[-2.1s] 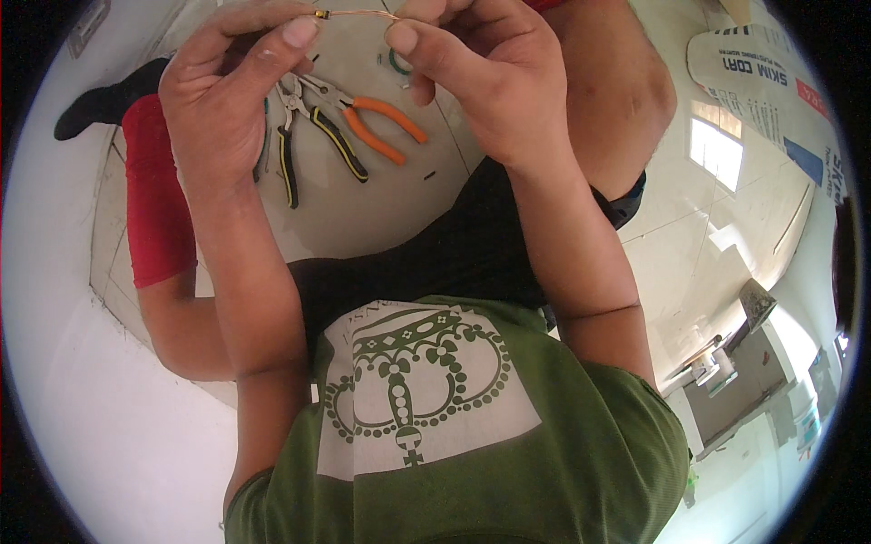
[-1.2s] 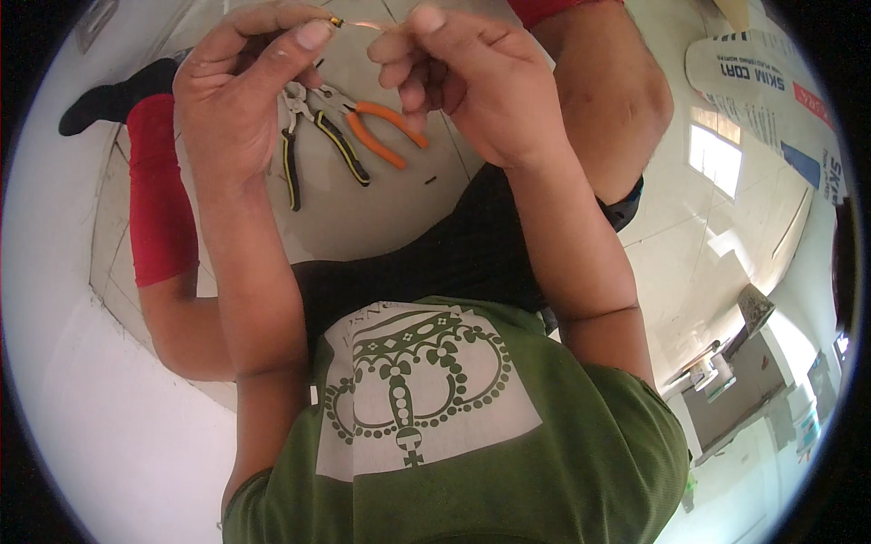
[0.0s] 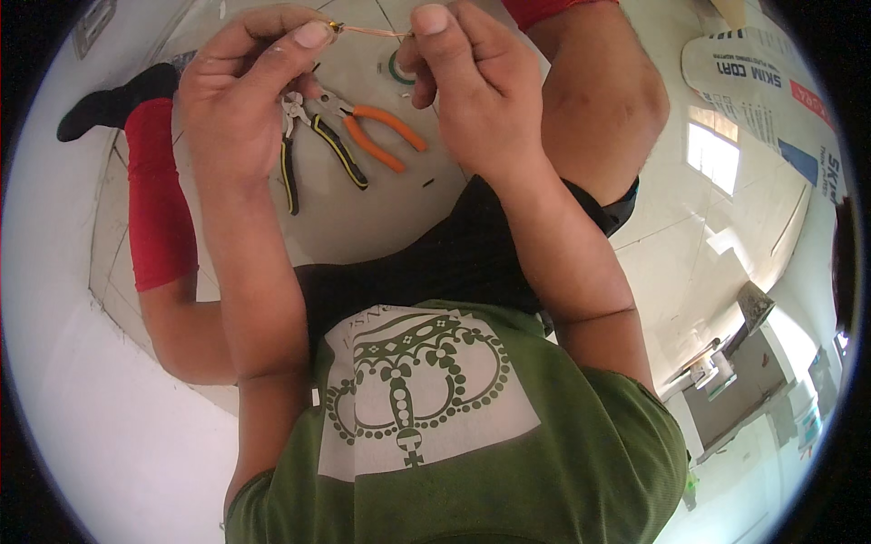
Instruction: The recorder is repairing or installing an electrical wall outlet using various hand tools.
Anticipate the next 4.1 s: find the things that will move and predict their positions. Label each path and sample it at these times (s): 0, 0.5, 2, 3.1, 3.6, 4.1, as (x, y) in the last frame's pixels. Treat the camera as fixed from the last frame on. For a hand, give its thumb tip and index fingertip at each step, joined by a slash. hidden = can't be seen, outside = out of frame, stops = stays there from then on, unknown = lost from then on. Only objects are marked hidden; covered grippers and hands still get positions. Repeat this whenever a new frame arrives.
short copper wire with yellow and black tip: (372, 31) (369, 31) (384, 26) (400, 33) (424, 48) (420, 49)
left hand: (287, 41)/(295, 21) (299, 39)/(312, 19) (331, 31)/(332, 21) (345, 36)/(344, 22) (381, 62)/(373, 43) (402, 66)/(403, 47)
right hand: (395, 24)/(408, 54) (418, 9)/(414, 26) (417, 33)/(421, 34) (435, 20)/(423, 49) (450, 30)/(456, 60) (428, 40)/(440, 61)

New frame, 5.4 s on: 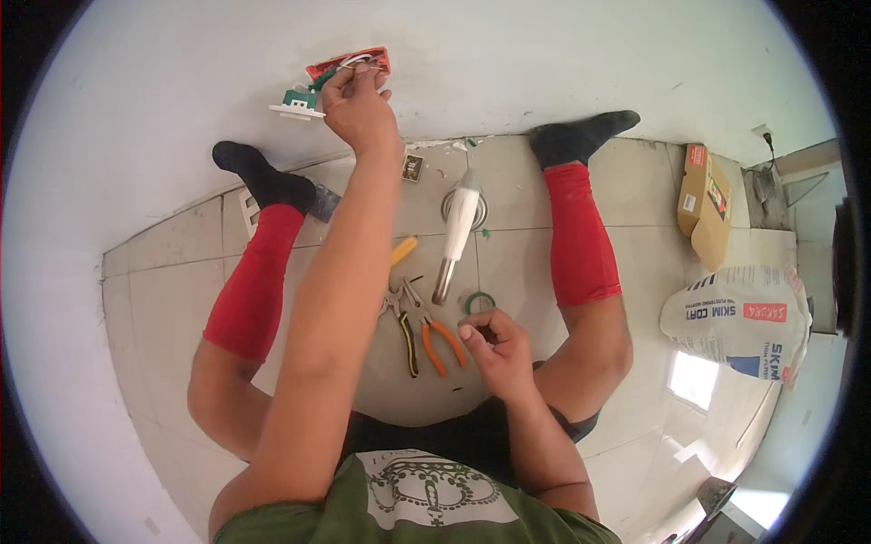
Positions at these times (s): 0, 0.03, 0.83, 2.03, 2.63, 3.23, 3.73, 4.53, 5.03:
short copper wire with yellow and black tip: (471, 326) (471, 327) (442, 340) (509, 283) (505, 285) (508, 294) (517, 284) (471, 314) (443, 324)
white electrical outlet with green back: (299, 105) (299, 105) (286, 109) (344, 120) (344, 120) (344, 120) (344, 120) (303, 101) (300, 86)
white wires with green tape: (343, 68) (343, 68) (338, 70) (350, 74) (350, 74) (350, 74) (350, 74) (316, 80) hidden
left hand: (364, 66)/(359, 67) (364, 66)/(358, 67) (346, 78)/(336, 79) (501, 282)/(501, 271) (500, 278)/(502, 256) (498, 293)/(507, 286) (511, 280)/(509, 272) (362, 56)/(361, 56) (365, 49)/(365, 51)
right hand: (462, 328)/(465, 328) (461, 329)/(465, 328) (442, 351)/(450, 342) (514, 297)/(514, 297) (512, 303)/(510, 303) (508, 298)/(517, 298) (525, 294)/(519, 297) (469, 319)/(471, 308) (446, 333)/(450, 322)

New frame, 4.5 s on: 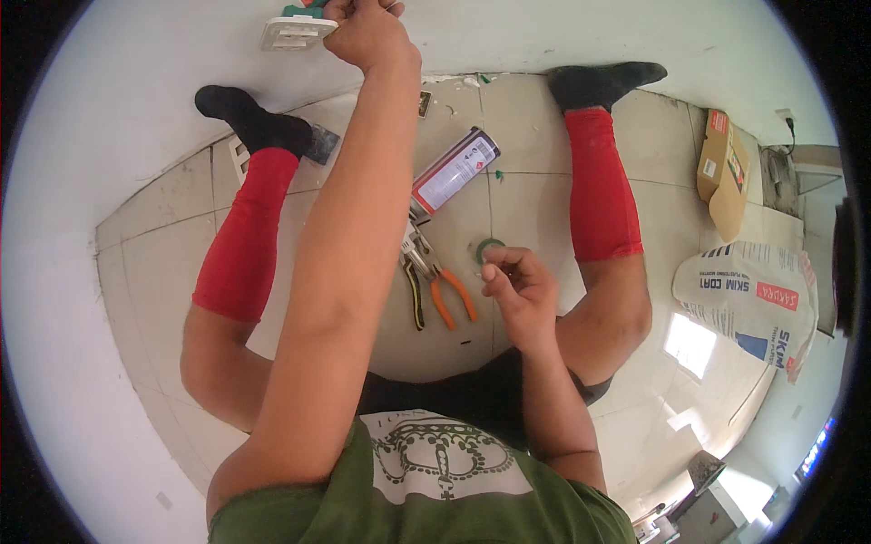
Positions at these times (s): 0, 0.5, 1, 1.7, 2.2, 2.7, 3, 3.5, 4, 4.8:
short copper wire with yellow and black tip: (487, 264) (457, 275) (448, 282) (442, 287) (435, 293) (433, 295) (437, 298) (435, 308) (433, 301) (525, 245)
white electrical outlet with green back: (298, 30) (294, 14) (291, 18) (284, 17) (287, 14) (288, 16) (272, 11) (269, 19) (285, 19) (355, 47)
white wires with green tape: (313, 7) hidden hidden hidden hidden hidden hidden outside outside outside
left hand: outside outside outside outside outside outside outside outside outside (521, 243)/(528, 234)
right hand: (486, 270)/(487, 257) (460, 284)/(463, 272) (452, 292)/(455, 278) (445, 302)/(449, 285) (440, 307)/(443, 289) (437, 307)/(441, 290) (444, 309)/(448, 293) (437, 323)/(441, 302) (438, 314)/(442, 294) (532, 252)/(539, 249)

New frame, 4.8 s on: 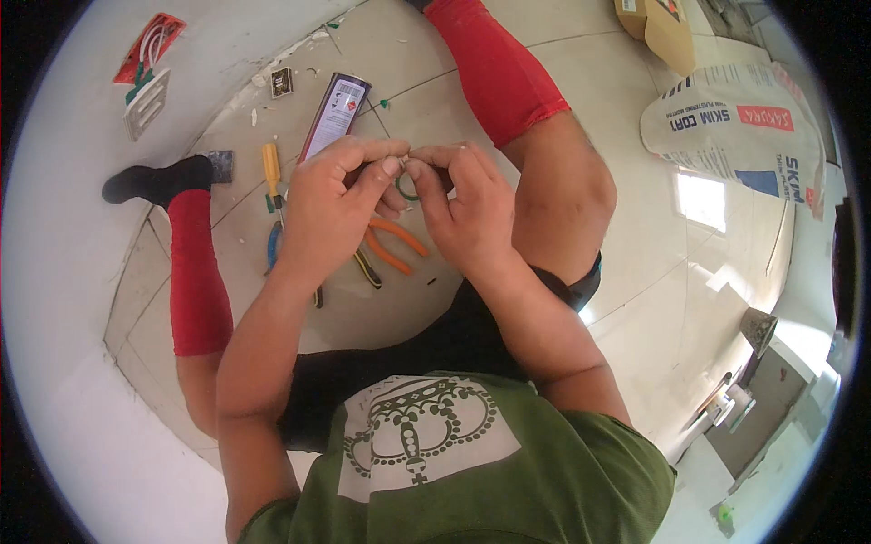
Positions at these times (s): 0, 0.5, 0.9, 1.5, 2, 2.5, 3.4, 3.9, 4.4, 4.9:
short copper wire with yellow and black tip: (404, 162) (416, 132) (418, 149) (399, 184) (386, 202) (372, 223) (356, 243) (348, 246) (358, 266) (352, 266)
white electrical outlet with green back: (146, 105) (146, 105) (146, 105) (110, 117) (118, 102) (115, 101) (107, 106) (110, 103) (111, 107) (102, 116)
left hand: (394, 162)/(403, 149) (409, 155)/(406, 135) (413, 156)/(407, 149) (171, 38)/(164, 39) (165, 33)/(155, 38) (169, 26)/(155, 34) (162, 22)/(162, 22) (170, 16)/(175, 16) (148, 38)/(161, 25) (144, 39)/(158, 28)
right hand: (416, 166)/(424, 158) (427, 153)/(422, 177) (428, 161)/(428, 179) (403, 183)/(398, 182) (389, 205)/(387, 202) (376, 225)/(376, 224) (362, 251)/(362, 239) (355, 255)/(356, 242) (363, 279)/(364, 263) (359, 278)/(361, 259)

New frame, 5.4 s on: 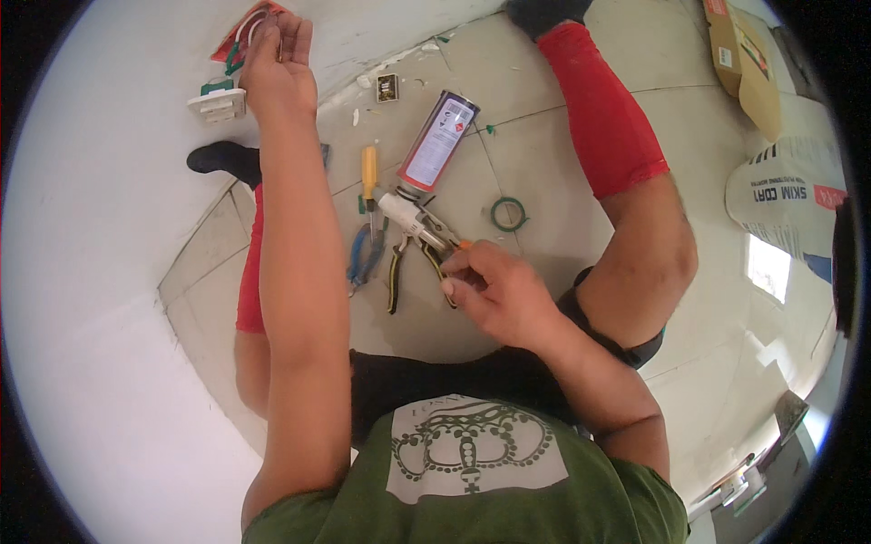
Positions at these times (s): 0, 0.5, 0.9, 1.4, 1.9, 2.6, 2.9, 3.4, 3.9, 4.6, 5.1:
short copper wire with yellow and black tip: (446, 276) (504, 190) (516, 192) (511, 193) (566, 185) (523, 210) (509, 212) (505, 218) (494, 224) stops
white electrical outlet with green back: (219, 102) (270, 90) (270, 90) (270, 90) (270, 90) (270, 90) (209, 112) (221, 112) (225, 111) (239, 104) (279, 93)
left hand: (263, 37)/(269, 20) (474, 183)/(524, 125) (486, 213)/(532, 140) (505, 201)/(514, 175) (553, 181)/(555, 166) (276, 37)/(270, 36) (287, 24)/(280, 27) (270, 18)/(270, 23) (267, 14)/(271, 18) (265, 18)/(267, 20) (388, 42)/(388, 48)
right hand: (450, 286)/(455, 272) (506, 205)/(508, 193) (506, 205)/(521, 206) (521, 192)/(517, 209) (556, 184)/(552, 194) (525, 203)/(518, 201) (513, 209)/(510, 203) (509, 217)/(505, 210) (495, 227)/(494, 218) (490, 233)/(490, 221) (486, 232)/(488, 222)

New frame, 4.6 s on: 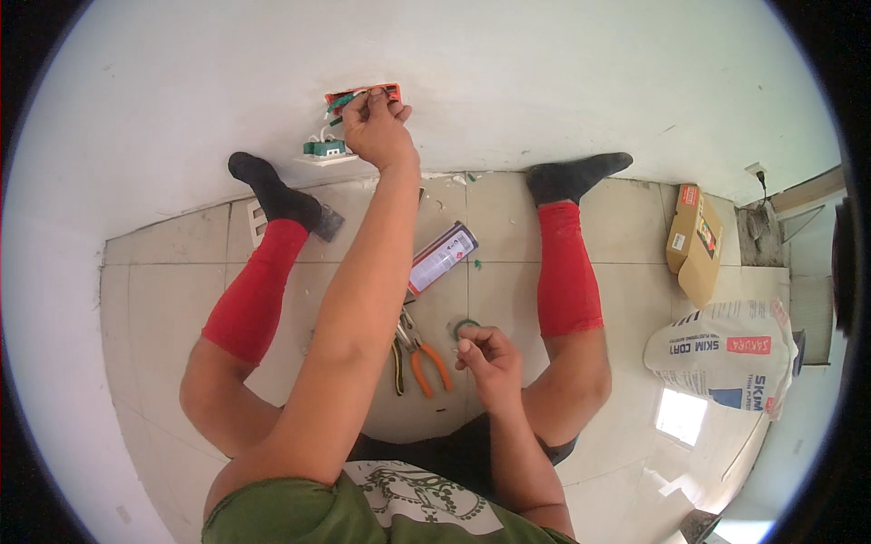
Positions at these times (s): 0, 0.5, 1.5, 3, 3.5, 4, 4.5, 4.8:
short copper wire with yellow and black tip: (460, 340) (461, 339) (502, 318) (309, 280) (321, 288) (342, 260) (314, 292) (314, 292)
white electrical outlet with green back: (327, 151) (361, 164) (361, 164) (361, 164) (361, 164) (361, 164) (362, 168) (389, 171)
white wires with green tape: (350, 99) (364, 111) stops
left hand: (376, 91)/(375, 93) (449, 170)/(444, 173) (507, 328)/(505, 317) (278, 413)/(268, 406) (187, 193)/(190, 180) (315, 226)/(309, 217) (323, 122)/(333, 132) (345, 105)/(353, 118)
right hand: (462, 343)/(462, 334) (459, 341)/(460, 335) (521, 319)/(512, 322) (323, 279)/(330, 281) (342, 281)/(347, 276) (356, 268)/(365, 260) (343, 186)/(391, 158) (395, 171)/(402, 157)

